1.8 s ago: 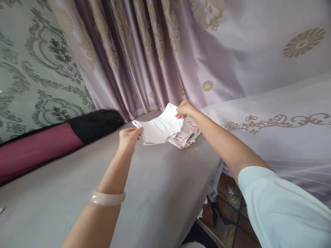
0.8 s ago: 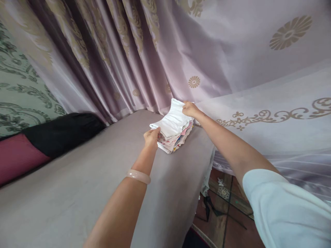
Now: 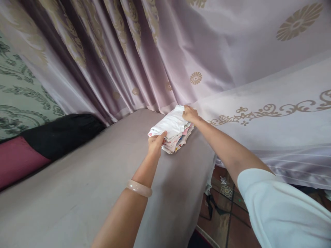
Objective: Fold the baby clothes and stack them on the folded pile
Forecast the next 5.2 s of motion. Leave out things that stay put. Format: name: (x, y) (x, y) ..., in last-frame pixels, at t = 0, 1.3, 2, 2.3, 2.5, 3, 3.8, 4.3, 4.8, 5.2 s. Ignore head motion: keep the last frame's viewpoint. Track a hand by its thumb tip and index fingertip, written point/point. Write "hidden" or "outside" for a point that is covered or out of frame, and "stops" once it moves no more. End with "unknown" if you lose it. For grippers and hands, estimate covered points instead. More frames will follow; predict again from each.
folded plain white baby garment: (171, 123) (174, 124) hidden hidden hidden hidden hidden (101, 166) stops
printed long-sleeved baby shirt: outside outside outside outside outside outside outside (86, 159) (117, 162) (113, 164)
left hand: (167, 132)/(164, 139) (162, 148)/(162, 149) (45, 227)/(43, 232) (35, 232)/(32, 238) outside unknown
right hand: (184, 112)/(184, 108) (165, 125)/(166, 121) unknown

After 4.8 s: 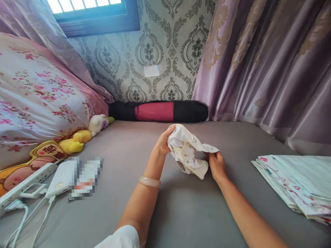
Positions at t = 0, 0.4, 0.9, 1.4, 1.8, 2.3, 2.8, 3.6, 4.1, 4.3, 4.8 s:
printed long-sleeved baby shirt: (188, 151) (185, 149) (191, 148) (199, 150) (200, 148) (193, 149) (187, 142) (189, 119) (183, 132) (185, 125) (184, 131)
left hand: (177, 125)/(179, 128) (171, 125)/(172, 126) (175, 133)/(176, 127) (182, 134)/(180, 135) (173, 125)/(173, 127) (174, 127)/(173, 128) (165, 126)/(163, 127) (166, 104)/(162, 106) (168, 110)/(165, 111) (166, 105)/(164, 108) (161, 106)/(163, 107)
right hand: (210, 150)/(207, 148) (206, 140)/(205, 138) (202, 126)/(200, 126) (218, 123)/(215, 123) (223, 124)/(221, 123) (219, 124)/(216, 125) (217, 133)/(215, 136) (224, 106)/(219, 111) (222, 106)/(219, 111) (222, 104)/(219, 108) (212, 109)/(211, 112)

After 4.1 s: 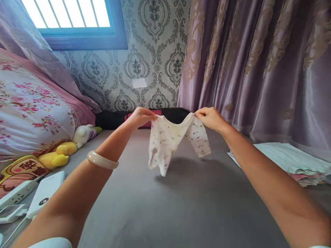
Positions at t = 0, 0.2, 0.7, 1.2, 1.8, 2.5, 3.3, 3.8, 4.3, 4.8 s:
printed long-sleeved baby shirt: (172, 138) (173, 131) (173, 137) (168, 146) (169, 174) (167, 169) (166, 165) (165, 162) stops
left hand: (158, 116)/(155, 117) (156, 112)/(155, 114) (152, 113)/(153, 114) (139, 121)/(141, 119) (150, 144)/(151, 146) (153, 144)/(153, 145) (151, 143)/(148, 145) (137, 150)/(135, 152) (129, 152)/(127, 153) (129, 152)/(126, 149)
right hand: (198, 111)/(197, 115) (199, 109)/(197, 113) (192, 113)/(191, 116) (199, 122)/(197, 121) (182, 144)/(182, 146) (177, 145)/(177, 146) (179, 142)/(181, 144) (191, 156)/(196, 157) (204, 149)/(205, 151) (205, 147)/(204, 146)

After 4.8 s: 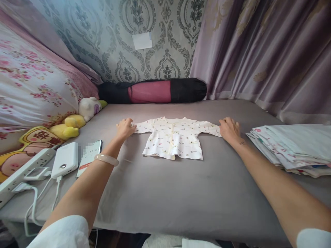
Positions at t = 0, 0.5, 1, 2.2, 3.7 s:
left hand: (136, 126)/(133, 123) (150, 146)/(144, 150) (151, 146)/(144, 148) (176, 162)/(170, 158) (184, 144)/(185, 139)
right hand: (220, 125)/(218, 124) (196, 152)/(204, 159) (196, 155)/(207, 157) (185, 144)/(191, 147) (199, 132)/(201, 132)

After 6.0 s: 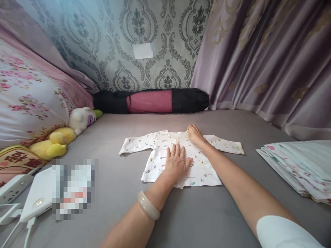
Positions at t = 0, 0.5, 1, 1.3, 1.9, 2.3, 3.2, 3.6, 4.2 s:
left hand: (192, 159)/(183, 147) (179, 149)/(170, 142) (178, 150)/(168, 142) (165, 145)/(165, 141) (144, 147)/(148, 145) (144, 144)/(148, 141) (169, 146)/(165, 139) (171, 149)/(172, 142) (191, 165)/(190, 155)
right hand: (190, 132)/(187, 131) (179, 133)/(177, 133) (178, 131)/(174, 130) (166, 136)/(163, 135) (157, 148)/(156, 140) (151, 153)/(155, 141) (173, 136)/(180, 131) (180, 170)/(181, 156) (194, 169)/(193, 157)

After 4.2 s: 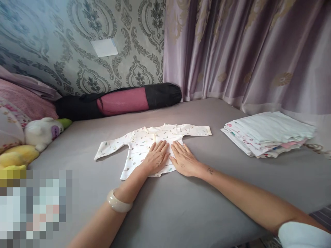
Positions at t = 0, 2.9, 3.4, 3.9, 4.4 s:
right hand: (171, 156)/(171, 146) (167, 119)/(166, 117) (161, 124)/(162, 120) unknown

